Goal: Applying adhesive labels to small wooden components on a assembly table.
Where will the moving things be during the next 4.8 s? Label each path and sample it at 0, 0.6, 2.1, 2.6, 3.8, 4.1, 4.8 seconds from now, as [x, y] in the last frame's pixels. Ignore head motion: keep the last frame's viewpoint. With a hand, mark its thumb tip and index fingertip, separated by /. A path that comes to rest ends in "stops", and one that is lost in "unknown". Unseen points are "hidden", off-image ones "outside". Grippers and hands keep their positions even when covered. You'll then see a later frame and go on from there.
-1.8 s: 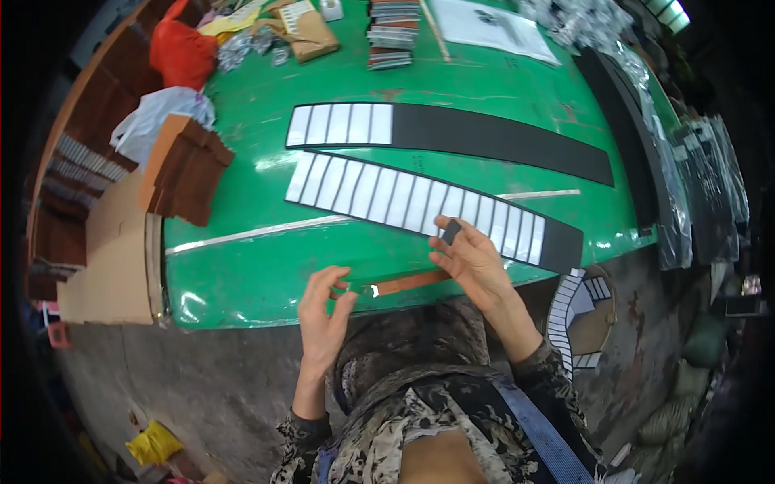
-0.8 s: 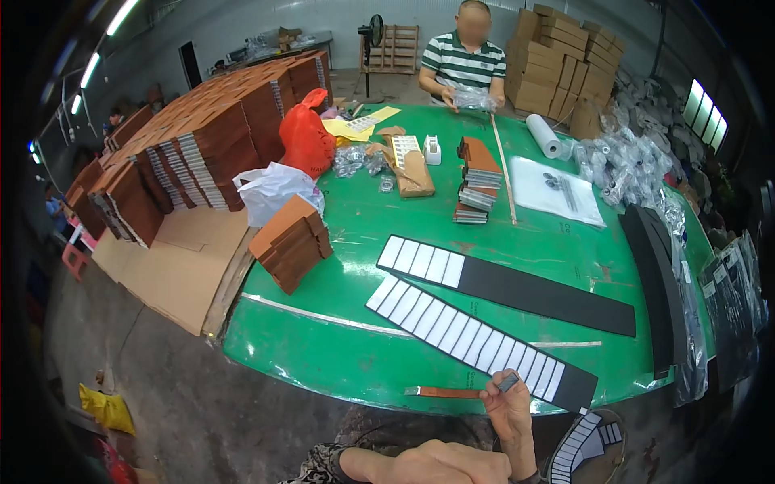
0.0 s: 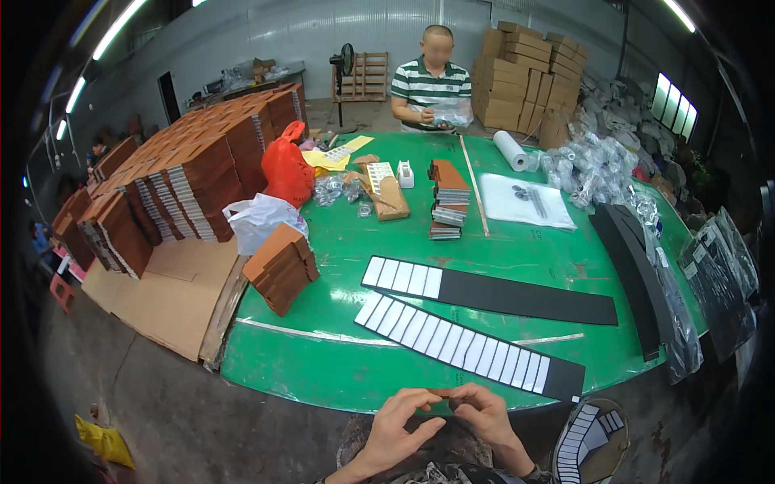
small black foam pad: hidden hidden hidden hidden [506, 379] [506, 378] [469, 379]
left hand: [441, 421]/[435, 400] [433, 416]/[428, 401] [441, 414]/[443, 400] [439, 415]/[441, 396] [417, 406]/[415, 389] [418, 403]/[414, 388] [414, 397]/[409, 378]
right hand: [453, 410]/[450, 396] [441, 418]/[444, 397] [449, 415]/[452, 399] [447, 411]/[450, 399] [510, 381]/[502, 377] [509, 380]/[503, 375] [466, 388]/[468, 371]

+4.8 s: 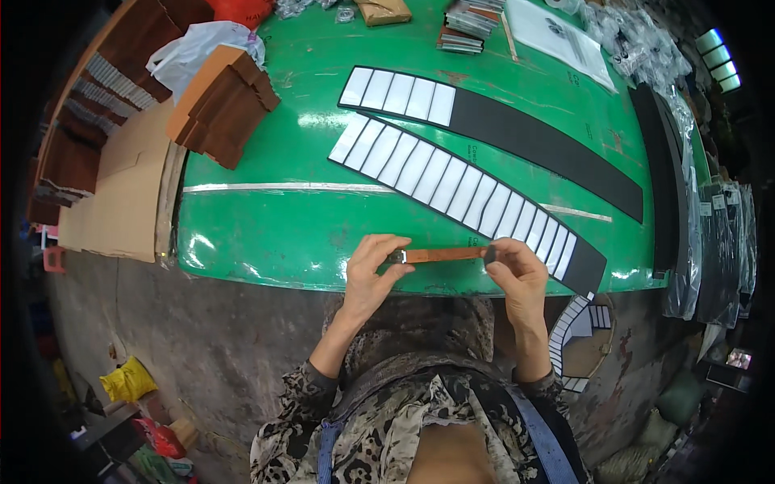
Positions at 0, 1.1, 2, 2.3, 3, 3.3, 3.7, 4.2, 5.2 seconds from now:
brown wooden panel with metal edge: [444, 254] [444, 259] [445, 258] [444, 259] [466, 251] [477, 251] [460, 249] [453, 262] [440, 258]
small black foam pad: [489, 255] [421, 264] [420, 263] [419, 263] [411, 254] [408, 255] [404, 257] [399, 259] [399, 265]
left hand: [411, 268]/[406, 242] [420, 275]/[414, 250] [420, 275]/[414, 251] [419, 274]/[414, 250] [402, 265]/[413, 254] [396, 264]/[407, 255] [392, 261]/[406, 250] [387, 266]/[406, 258] [384, 266]/[405, 242]
right hand: [485, 268]/[489, 243] [432, 272]/[426, 251] [430, 271]/[424, 252] [430, 272]/[424, 250] [434, 276]/[425, 251] [442, 277]/[435, 251] [443, 281]/[442, 258] [591, 264]/[587, 264] [462, 157]/[470, 101]

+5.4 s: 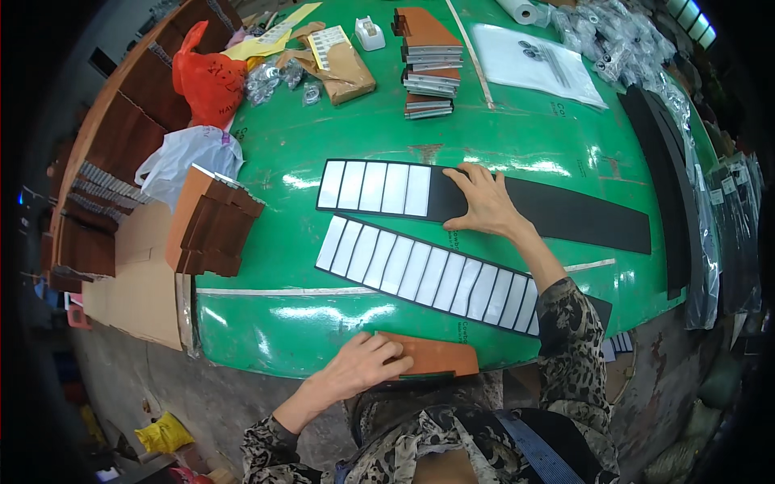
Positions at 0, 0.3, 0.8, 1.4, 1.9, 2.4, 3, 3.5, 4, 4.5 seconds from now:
small black foam pad: hidden hidden hidden [443, 206] [471, 198] [449, 294] [445, 347] [494, 344] [489, 335] [485, 343]
left hand: [384, 374]/[408, 358] [399, 292]/[403, 275] [420, 205]/[415, 212] [435, 207]/[426, 214] [409, 231]/[407, 228] [443, 310]/[441, 305] [438, 350]/[432, 346] [406, 374]/[398, 346] [400, 362]/[413, 343] [415, 364]/[423, 346]
right hand: [448, 230]/[449, 172] [449, 223]/[451, 162] [448, 227]/[450, 188] [449, 210]/[454, 209] [483, 191]/[477, 197] [463, 312]/[460, 315] [470, 352]/[462, 344] [500, 353]/[496, 344] [493, 342]/[479, 336] [484, 355]/[484, 339]

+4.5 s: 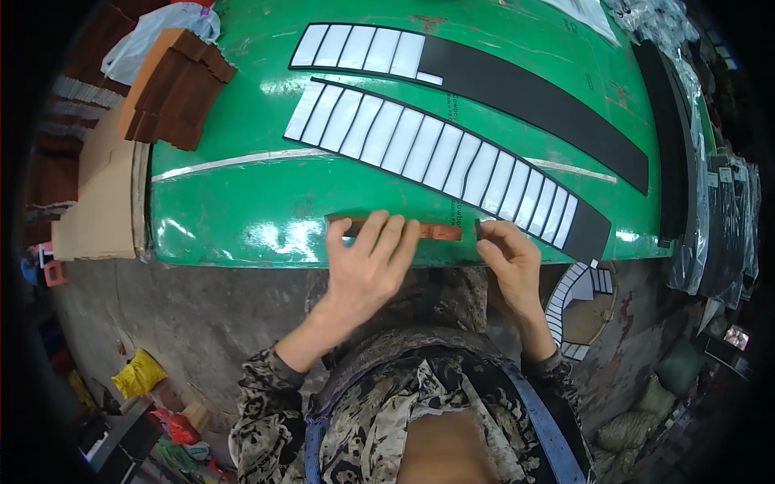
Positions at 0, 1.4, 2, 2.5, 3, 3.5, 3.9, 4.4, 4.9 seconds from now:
brown wooden panel with metal edge: [406, 229] hidden [386, 230] [395, 220] [393, 221] [393, 214] [394, 225] [390, 229] [472, 38]
small black foam pad: [352, 226] hidden [346, 231] [339, 214] [340, 216] [349, 194] [352, 217] [337, 227] [415, 82]
small black foam pad: [478, 230] [448, 233] [446, 235] [449, 225] [446, 229] [449, 221] [443, 230] [445, 228] outside
right hand: [477, 245]/[477, 225] [466, 243]/[459, 223] [464, 246]/[458, 224] [457, 248]/[459, 217] [452, 249]/[450, 220] [448, 236]/[456, 204] [449, 238]/[449, 220] [445, 239]/[450, 216] [504, 50]/[493, 37]

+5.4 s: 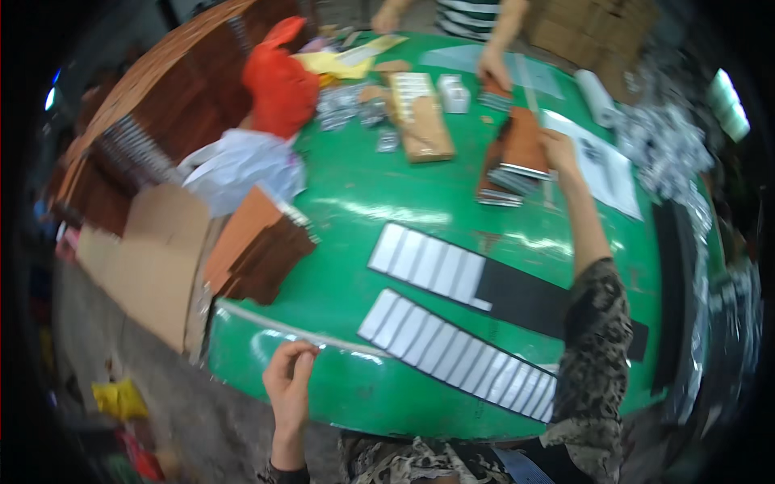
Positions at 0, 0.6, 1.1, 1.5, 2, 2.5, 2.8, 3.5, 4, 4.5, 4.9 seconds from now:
brown wooden panel with metal edge: [241, 234] [248, 214] [444, 425] [438, 414] [432, 413] [445, 421] [446, 417] [469, 424] stops
left hand: [314, 353]/[316, 346] [245, 248]/[229, 210] [428, 434]/[430, 412] [416, 417]/[420, 391] [396, 414]/[395, 400] [405, 423]/[410, 412] [409, 417]/[416, 402] [527, 368]/[540, 352] [536, 361]/[536, 356] [545, 365]/[548, 360] [539, 361]/[543, 354]
right hand: [543, 138]/[540, 131] [566, 262]/[559, 250] [463, 439]/[466, 431] [464, 425]/[477, 409] [504, 405]/[504, 386] [459, 385]/[470, 352] [532, 382]/[537, 366] [539, 406]/[551, 383] [551, 373]/[551, 365] [557, 363]/[551, 368] [558, 367]/[559, 364]

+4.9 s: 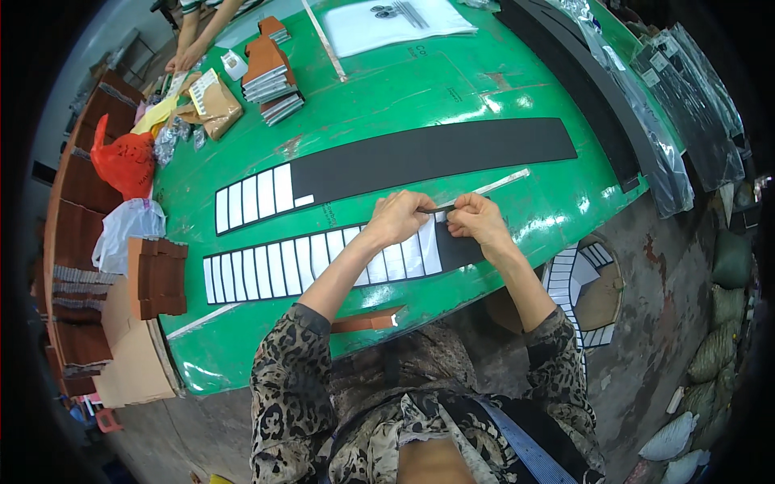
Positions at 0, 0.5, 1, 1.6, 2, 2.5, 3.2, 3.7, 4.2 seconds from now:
brown wooden panel with metal edge: [360, 322] [360, 322] [360, 322] [360, 322] [360, 322] [360, 322] [346, 337] [336, 349] [347, 328]
small black foam pad: [440, 209] [448, 228] [399, 342] [389, 355] [386, 395] [379, 388] [454, 336] [442, 342] [367, 363]
left hand: [422, 218]/[428, 209] [424, 222]/[421, 208] [392, 359]/[384, 338] [369, 376]/[363, 374] [368, 413]/[375, 404] [365, 408]/[369, 396] [404, 319]/[407, 317] [291, 343]/[286, 325] [319, 345]/[306, 331]
right hand: [449, 212]/[453, 208] [462, 230]/[469, 224] [426, 359]/[430, 357] [402, 360]/[396, 345] [401, 404]/[392, 387] [401, 392]/[384, 382] [449, 348]/[444, 341] [447, 345]/[443, 337] [367, 362]/[362, 354]

